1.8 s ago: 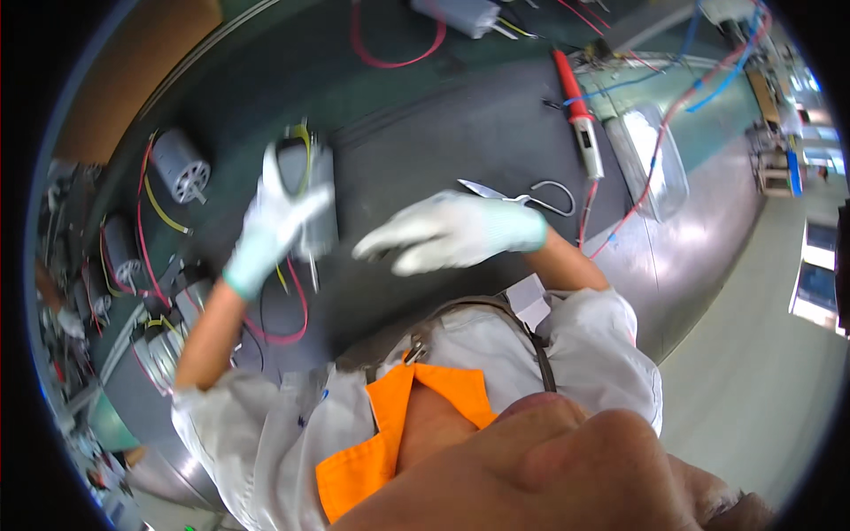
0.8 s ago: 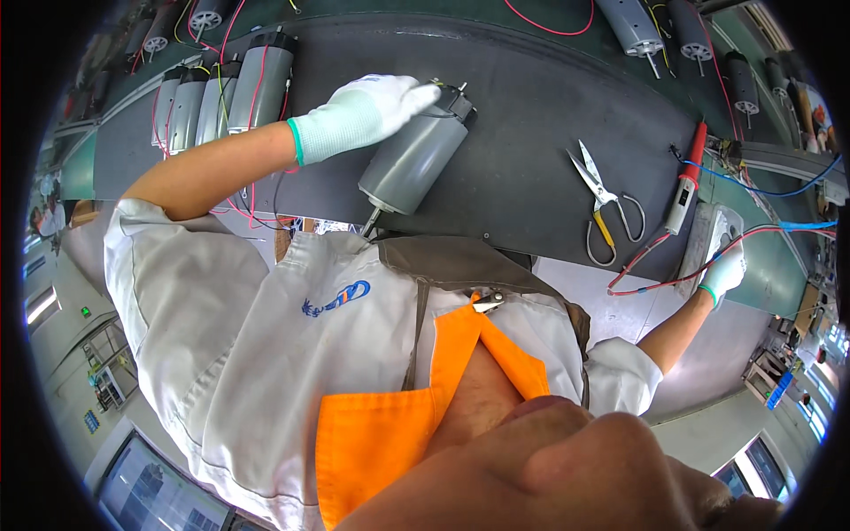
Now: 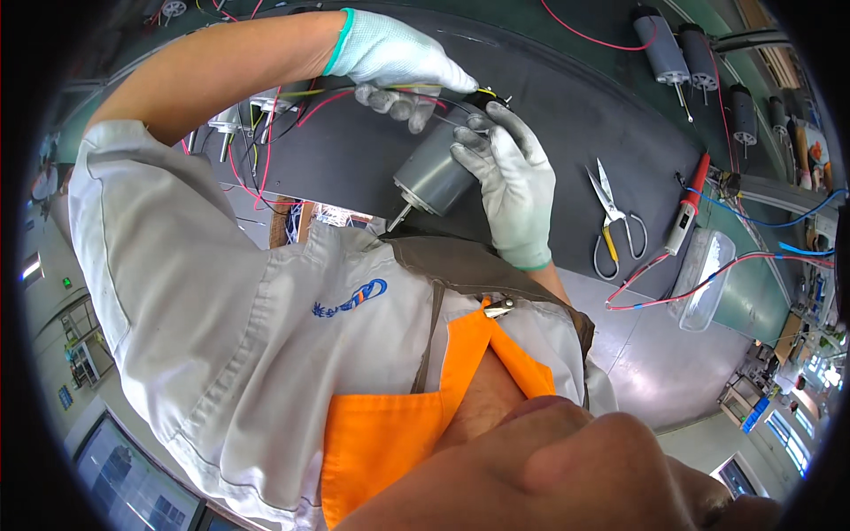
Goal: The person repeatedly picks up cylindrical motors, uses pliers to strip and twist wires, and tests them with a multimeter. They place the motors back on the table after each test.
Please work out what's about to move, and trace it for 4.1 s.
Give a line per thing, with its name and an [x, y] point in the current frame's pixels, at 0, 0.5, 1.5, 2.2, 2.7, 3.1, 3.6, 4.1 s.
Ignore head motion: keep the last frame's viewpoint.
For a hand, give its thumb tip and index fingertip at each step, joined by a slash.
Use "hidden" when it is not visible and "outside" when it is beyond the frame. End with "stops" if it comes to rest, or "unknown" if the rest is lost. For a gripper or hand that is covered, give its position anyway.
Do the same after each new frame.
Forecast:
gray cylindrical motor with wires: [445, 162] [452, 160] [473, 177] [488, 185] [479, 189] [481, 181] stops
scissors with yellow handle: [614, 216] [614, 216] [614, 216] [614, 216] [614, 216] [614, 216] [607, 231] [584, 205]
white zip tie: [458, 117] [480, 86] hidden [548, 121] [543, 136] [575, 109] [573, 112] [542, 117]
left hand: [484, 88]/[416, 121] [471, 94]/[472, 99] [511, 121]/[519, 107] [511, 146]/[518, 139] [489, 150]/[502, 134] [511, 140]/[522, 123] [589, 112]/[593, 108] [566, 116]/[563, 103]
right hand: [501, 133]/[494, 107] [515, 128]/[527, 92] [536, 118]/[537, 100] [583, 104]/[575, 98] [558, 93]/[546, 99] [622, 220]/[637, 197] [576, 251]/[593, 210] [554, 215]/[582, 181]

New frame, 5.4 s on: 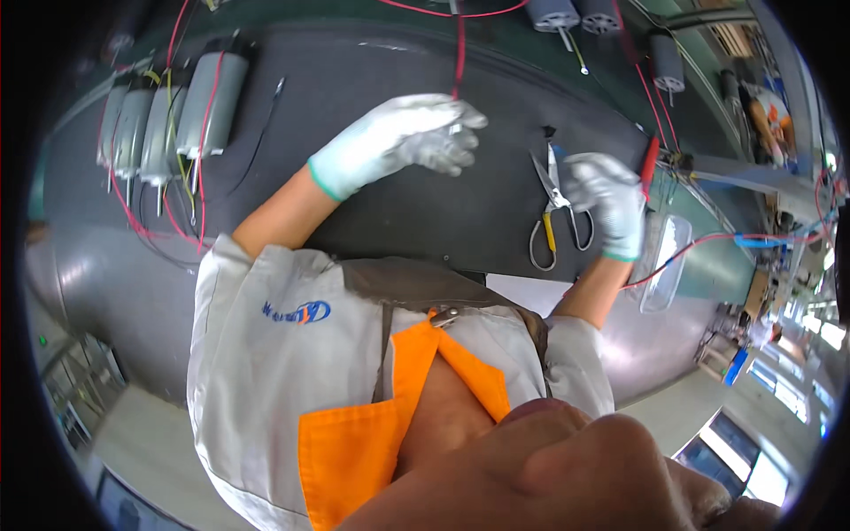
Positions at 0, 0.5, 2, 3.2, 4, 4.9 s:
gray cylindrical motor with wires: [551, 12] [551, 12] [551, 12] [551, 12] outside [401, 202]
red and gray test probe: [648, 170] [648, 170] [646, 183] [648, 200] stops
blue test lead with black clip: hidden [627, 208] [580, 144] [628, 136] [692, 173] [692, 173]
left hand: [453, 106]/[476, 123] [469, 84]/[493, 87] [409, 53]/[443, 54] [423, 59]/[447, 74] outside [380, 111]/[372, 138]
right hand: [586, 167]/[577, 165] [512, 148]/[515, 96] [634, 199]/[649, 196] [545, 162]/[550, 123] [477, 9]/outside [399, 215]/[409, 154]

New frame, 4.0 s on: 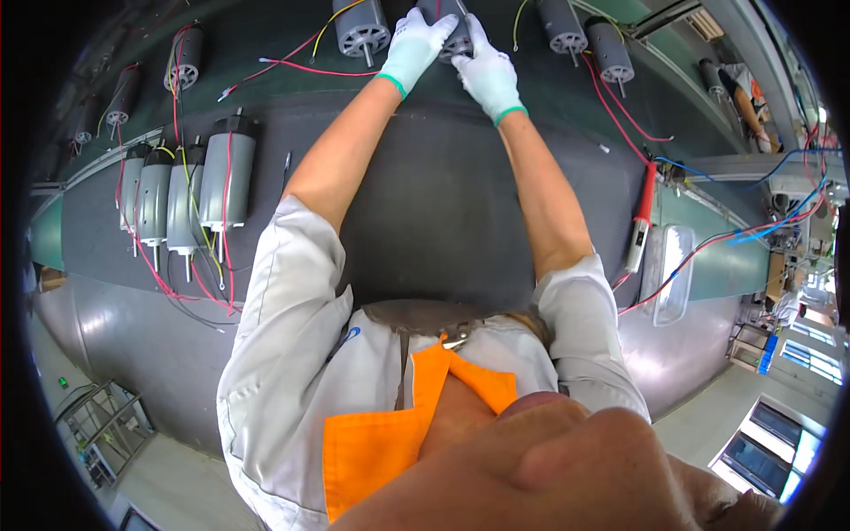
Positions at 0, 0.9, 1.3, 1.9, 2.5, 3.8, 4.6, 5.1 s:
gray cylindrical motor with wires: [446, 27] [400, 259] [399, 247] [396, 243] [394, 257] [408, 265] [411, 270] [414, 263]
white zip tie: hidden hidden hidden hidden [569, 267] [452, 188] [459, 193] [465, 191]
left hand: [455, 29]/[420, 14] [380, 185]/[378, 206] [391, 188]/[369, 213] [387, 176]/[368, 195] [405, 191]/[362, 221] [438, 193]/[442, 188] [448, 201]/[452, 188] [424, 201]/[426, 177]
right hand: [456, 66]/[471, 23] [407, 277]/[410, 223] [289, 333]/[274, 310] [667, 250]/[671, 244] [628, 259]/[609, 242] [458, 196]/[451, 165] [461, 198]/[454, 177] [492, 179]/[485, 178]

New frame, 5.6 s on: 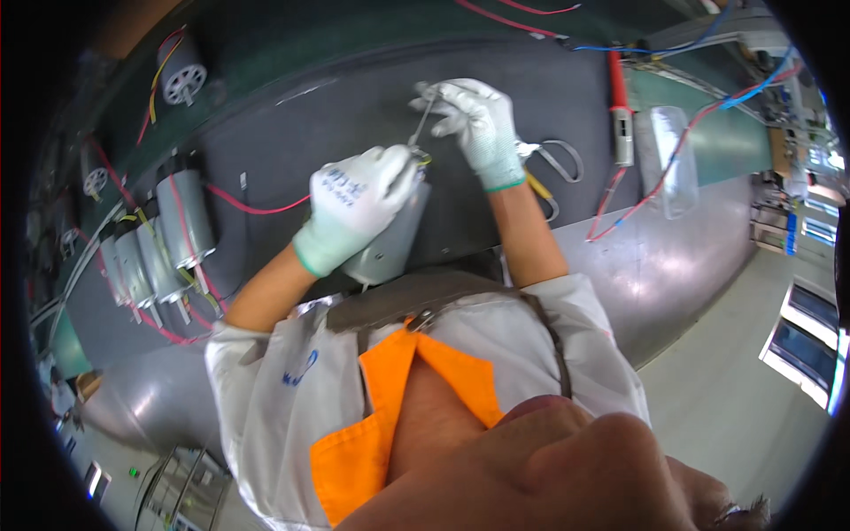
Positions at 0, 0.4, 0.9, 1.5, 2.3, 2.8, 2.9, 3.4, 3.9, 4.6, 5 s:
gray cylindrical motor with wires: [394, 228] [390, 232] [390, 225] [390, 222] [403, 215] [279, 25] stops
scissors with yellow handle: [530, 153] [530, 153] [530, 153] [487, 182] [538, 145] stops
blue test lead with black clip: [644, 52] [644, 52] [644, 52] [644, 52] [644, 52] [644, 52] [644, 52] [513, 114] [514, 123] [514, 95] [463, 98]
white zip tie: [424, 117] [437, 159] [466, 109] [435, 111] hidden hidden hidden hidden hidden hidden hidden
left hand: [408, 171]/[410, 161] [391, 190]/[401, 168] [409, 156]/[418, 138] [443, 96]/[451, 84] [392, 241]/[367, 178] [255, 90]/[268, 77] [279, 124]/[295, 109] [344, 121]/[377, 120] [332, 108]/[363, 95] [341, 117]/[373, 102] [308, 124]/[331, 107]
right hand: [447, 87]/[432, 87] [431, 111]/[420, 123] [545, 191]/[550, 155] [485, 215]/[486, 161] [414, 197]/[411, 202] [564, 54]/[564, 44] [637, 76]/[641, 70] [428, 166]/[419, 164] [416, 140]/[407, 128] [421, 139]/[410, 114] [619, 118]/[623, 106]

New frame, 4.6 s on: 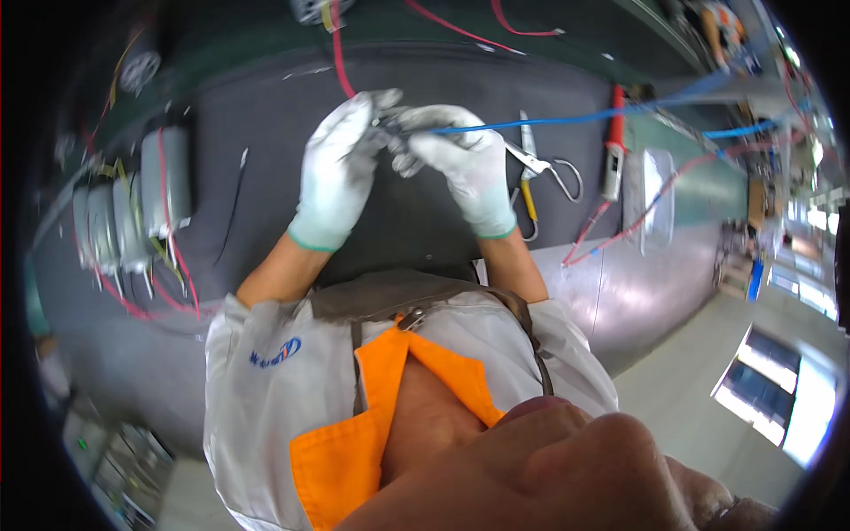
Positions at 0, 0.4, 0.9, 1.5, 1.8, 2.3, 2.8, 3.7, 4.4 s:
gray cylindrical motor with wires: outside outside outside outside outside outside outside [369, 177] [348, 194]
red and gray test probe: [615, 143] [613, 127] [416, 45] [594, 114] [603, 131] stops
blue test lead with black clip: [545, 121] [512, 120] [509, 116] [547, 128] [484, 167] [653, 99] stops
left hand: [351, 105]/[385, 96] [316, 106]/[343, 94] [277, 123]/[316, 108] [314, 116]/[344, 108] [308, 110]/[338, 99] [133, 167]/[141, 138] [170, 192]/[232, 129] [323, 176]/[326, 164] [284, 180]/[314, 182]
right hand: [427, 142]/[420, 115] [609, 151]/[615, 140] [460, 59]/[448, 39] [587, 147]/[594, 125] [459, 183]/[429, 159] outside outside [446, 205]/[448, 148] [424, 220]/[398, 157]

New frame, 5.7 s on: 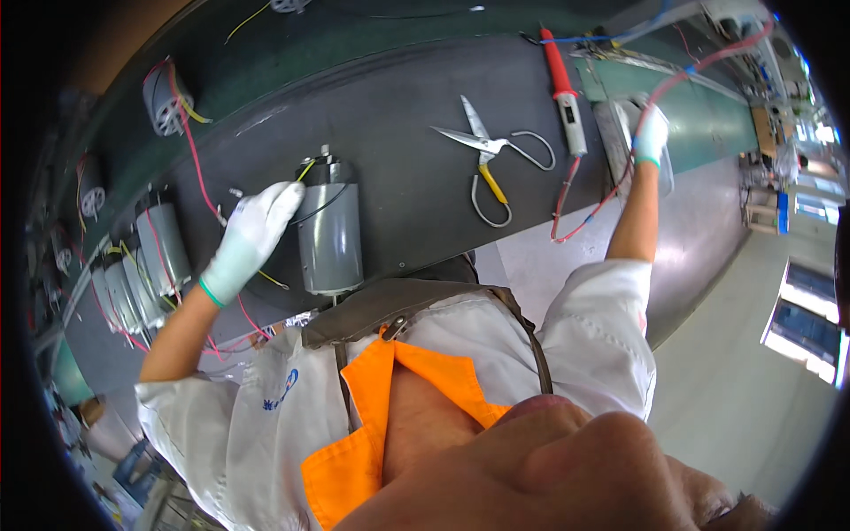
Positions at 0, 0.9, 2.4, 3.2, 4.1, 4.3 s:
gray cylindrical motor with wires: [329, 230] [319, 245] [354, 240] [354, 251] [356, 240] [356, 240]
scissors with yellow handle: [489, 149] [489, 149] [489, 149] [489, 149] [493, 209] [495, 213]
white zip tie: hidden [284, 188] [378, 154] [384, 173] [380, 123] [365, 129]
left hand: [300, 193]/[291, 204] [278, 180]/[290, 193] [328, 179]/[329, 161] [356, 205]/[357, 193] [380, 114]/[393, 135] [360, 99]/[381, 117]
right hand: [638, 103]/[636, 101] [329, 213]/[309, 203] [395, 132]/[389, 135] [398, 147]/[382, 163] [504, 249]/[511, 206] [516, 246]/[513, 197]

